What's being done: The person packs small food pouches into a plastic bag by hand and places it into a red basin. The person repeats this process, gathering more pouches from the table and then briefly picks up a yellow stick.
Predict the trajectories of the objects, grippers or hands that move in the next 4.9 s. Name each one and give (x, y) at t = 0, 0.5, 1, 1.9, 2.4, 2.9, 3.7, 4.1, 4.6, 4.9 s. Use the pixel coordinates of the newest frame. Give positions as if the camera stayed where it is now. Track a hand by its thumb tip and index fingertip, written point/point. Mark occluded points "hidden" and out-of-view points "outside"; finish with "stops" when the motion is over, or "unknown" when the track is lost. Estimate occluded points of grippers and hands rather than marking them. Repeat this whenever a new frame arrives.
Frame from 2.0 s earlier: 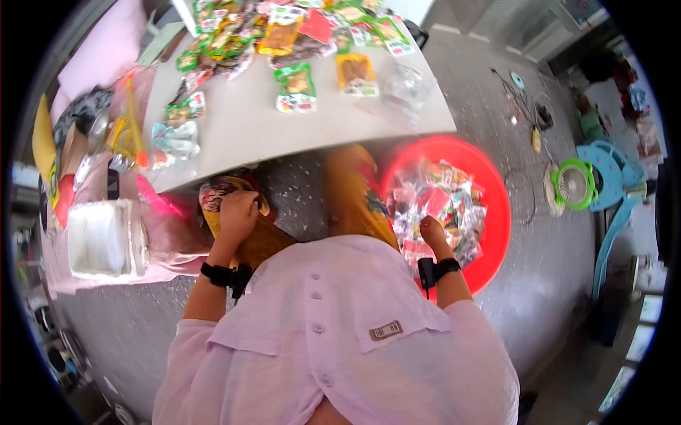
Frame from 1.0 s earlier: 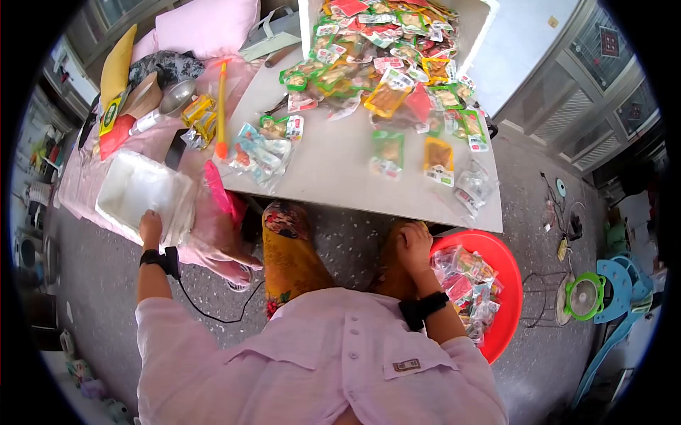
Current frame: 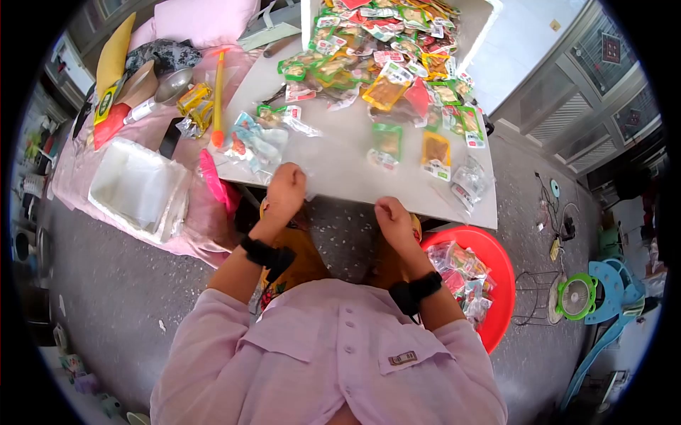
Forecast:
clear plastic bag: (285, 151) (330, 160) (345, 163) (340, 158) (329, 150) (335, 149) (342, 163) (343, 162) stops
green snack pouch: (385, 145) (385, 145) (385, 145) (385, 145) (389, 136) (400, 134) (390, 191) (383, 180) (364, 173) (355, 163)
left hand: (299, 172)/(298, 172) (350, 195)/(346, 187) (348, 187)/(342, 188) (346, 186)/(343, 184) (346, 177)/(343, 175) (349, 176)/(346, 174) (368, 185)/(366, 182) (372, 188)/(376, 180) (375, 193)/(380, 188) (374, 188)/(381, 183)
right hand: (378, 210)/(380, 203) (364, 189)/(365, 181) (372, 196)/(371, 190) (359, 178)/(361, 173) (392, 152)/(397, 138) (400, 144)/(402, 138) (399, 182)/(396, 182) (398, 173)/(395, 171) (388, 180)/(390, 176) (389, 173)/(392, 165)

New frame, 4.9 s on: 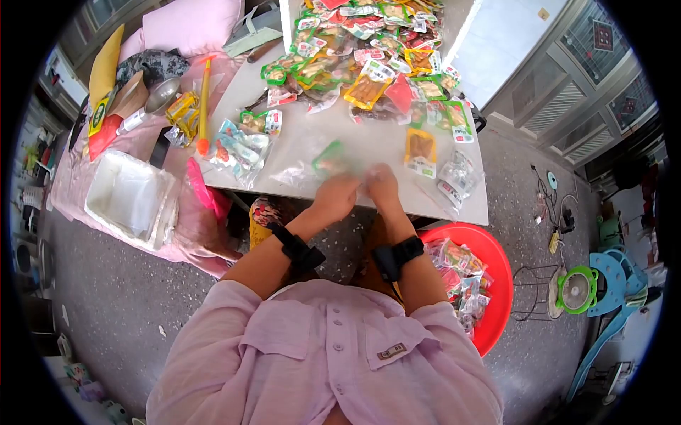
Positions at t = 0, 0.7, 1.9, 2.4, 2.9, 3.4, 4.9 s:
green snack pouch: (336, 165) (334, 162) (329, 161) (333, 161) (332, 160) (326, 164) (323, 152)
green snack pouch: (260, 121) (258, 120) (354, 183) (397, 195) (380, 197) (358, 186) (310, 158)
left hand: (353, 189)/(360, 183) (304, 134)/(298, 125) (378, 222)/(378, 214) (356, 199)/(349, 189) (347, 186)/(343, 186) (353, 189)/(352, 186) (345, 186)/(346, 167)
right hand: (369, 173)/(373, 164) (376, 178)/(379, 171) (378, 188)/(371, 185) (409, 200)/(411, 192) (395, 200)/(396, 191) (366, 178)/(360, 171) (420, 135)/(421, 138)

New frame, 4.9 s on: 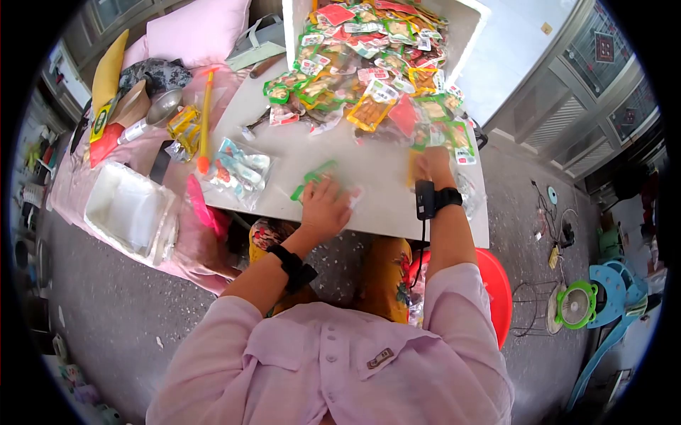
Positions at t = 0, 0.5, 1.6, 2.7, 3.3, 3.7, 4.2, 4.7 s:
clear plastic bag: (319, 178) (317, 183) (322, 195) (321, 192) (319, 190) (317, 190) (322, 191) (330, 192)
green snack pouch: (326, 177) (325, 180) (325, 190) (324, 189) (322, 188) (321, 187) (324, 189) (328, 191)
green snack pouch: (313, 185) (309, 188) (313, 200) (314, 200) (310, 200) (309, 200) (308, 200) (312, 196)
green snack pouch: (432, 136) (430, 133) (376, 235) (376, 235) (341, 200) (337, 199) (330, 191) (331, 193)
left hand: (347, 212)/(349, 193) (347, 209)/(348, 193) (369, 238)/(379, 225) (348, 218)/(346, 216) (346, 220)/(346, 220) (345, 222)/(345, 221) (342, 235)/(346, 223) (326, 226)/(327, 222)
right hand: (423, 157)/(423, 160) (423, 139)/(426, 137) (396, 233)/(388, 223) (389, 232)/(387, 225) (357, 202)/(356, 200) (354, 208)/(355, 210) (361, 210)/(359, 208) (375, 192)/(372, 187)

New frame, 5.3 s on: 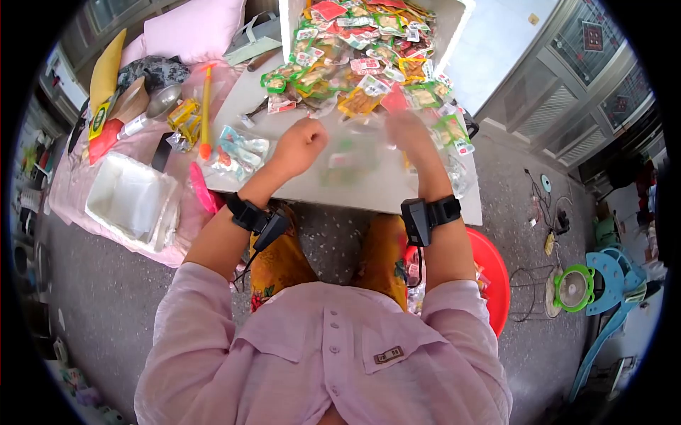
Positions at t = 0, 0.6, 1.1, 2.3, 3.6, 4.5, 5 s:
clear plastic bag: (349, 154) (395, 220) (467, 250) (433, 264) hidden hidden hidden
green snack pouch: (344, 161) (390, 219) (468, 253) hidden hidden hidden hidden
green snack pouch: (340, 172) (381, 227) (468, 256) hidden hidden hidden hidden
green snack pouch: (349, 161) (391, 220) (465, 255) hidden hidden hidden hidden
clear plastic bag: hidden hidden hidden hidden (143, 199) (245, 138) (308, 171)
left hand: (324, 136)/(318, 135) (380, 194)/(377, 194) (358, 222)/(356, 219) (282, 220)/(282, 217) (153, 206)/(150, 210) (258, 158)/(259, 160) (338, 178)/(333, 179)
right hand: (389, 122)/(390, 126) (422, 221)/(423, 193) (484, 257)/(483, 253) (436, 266)/(436, 266) (387, 232)/(388, 228) (379, 215)/(382, 210) (346, 179)/(349, 174)

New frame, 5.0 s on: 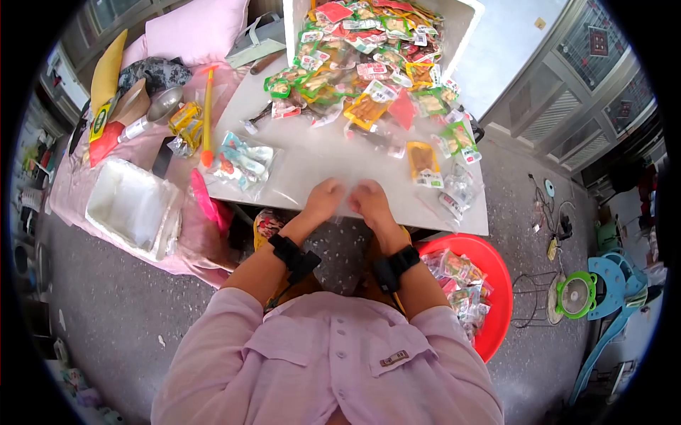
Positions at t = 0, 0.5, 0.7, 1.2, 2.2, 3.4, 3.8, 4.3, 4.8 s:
clear plastic bag: (314, 181) (312, 182) (312, 180) (311, 179) (311, 177) (321, 193) (320, 192) (310, 188) (313, 186)
clear pouch of dark meat: (376, 139) (376, 139) (376, 139) (376, 139) (377, 150) (387, 212) (398, 205) (390, 216) (392, 215)
left hand: (344, 188)/(339, 190) (351, 201)/(343, 196) (348, 197)/(342, 195) (348, 195)/(344, 190) (346, 201)/(344, 201) (383, 218)/(388, 211) (378, 209)/(372, 202) (347, 204)/(343, 204) (351, 203)/(348, 203)
right hand: (353, 190)/(356, 184) (353, 190)/(353, 185) (353, 188)/(353, 184) (357, 183)/(355, 181) (382, 151)/(391, 152) (414, 199)/(415, 189) (410, 228)/(407, 225) (403, 233)/(400, 233) (406, 233)/(404, 233)

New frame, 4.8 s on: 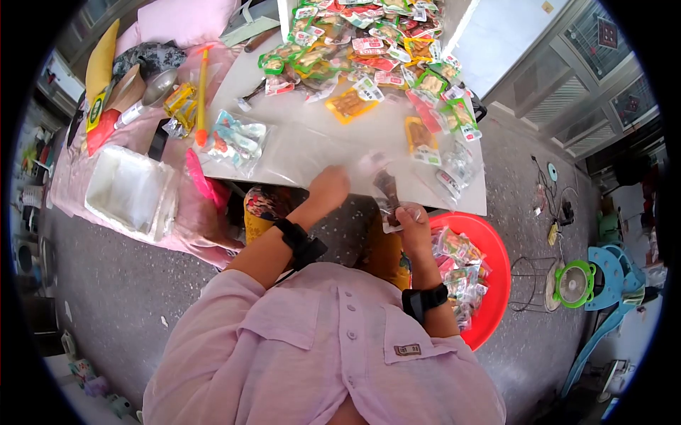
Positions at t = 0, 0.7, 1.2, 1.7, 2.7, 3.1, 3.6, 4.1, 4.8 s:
clear plastic bag: (306, 161) (312, 163) (332, 162) (348, 152) (357, 154) (358, 148) (352, 144) (357, 153) (354, 156)
clear pouch of dark meat: (385, 191) (386, 193) (367, 180) (363, 151) (361, 144) (366, 142) (359, 141) (359, 141) (363, 146)
clear pouch of dark meat: hidden hidden hidden hidden (312, 81) (351, 99) (380, 169) (397, 216) (412, 207)
left hand: (345, 178)/(342, 179) (355, 178)/(352, 177) (367, 189)/(364, 189) (375, 191)/(371, 192) (308, 88)/(305, 87) (340, 115)/(337, 115) (388, 216)/(394, 205) (355, 210)/(361, 205) (374, 184)/(369, 176)
right hand: (399, 210)/(398, 210) (407, 204)/(404, 205) (384, 187)/(381, 189) (380, 181)/(379, 180) (396, 173)/(399, 169) (391, 166)/(389, 162) (407, 188)/(394, 183) (432, 214)/(405, 215) (439, 224)/(435, 222)

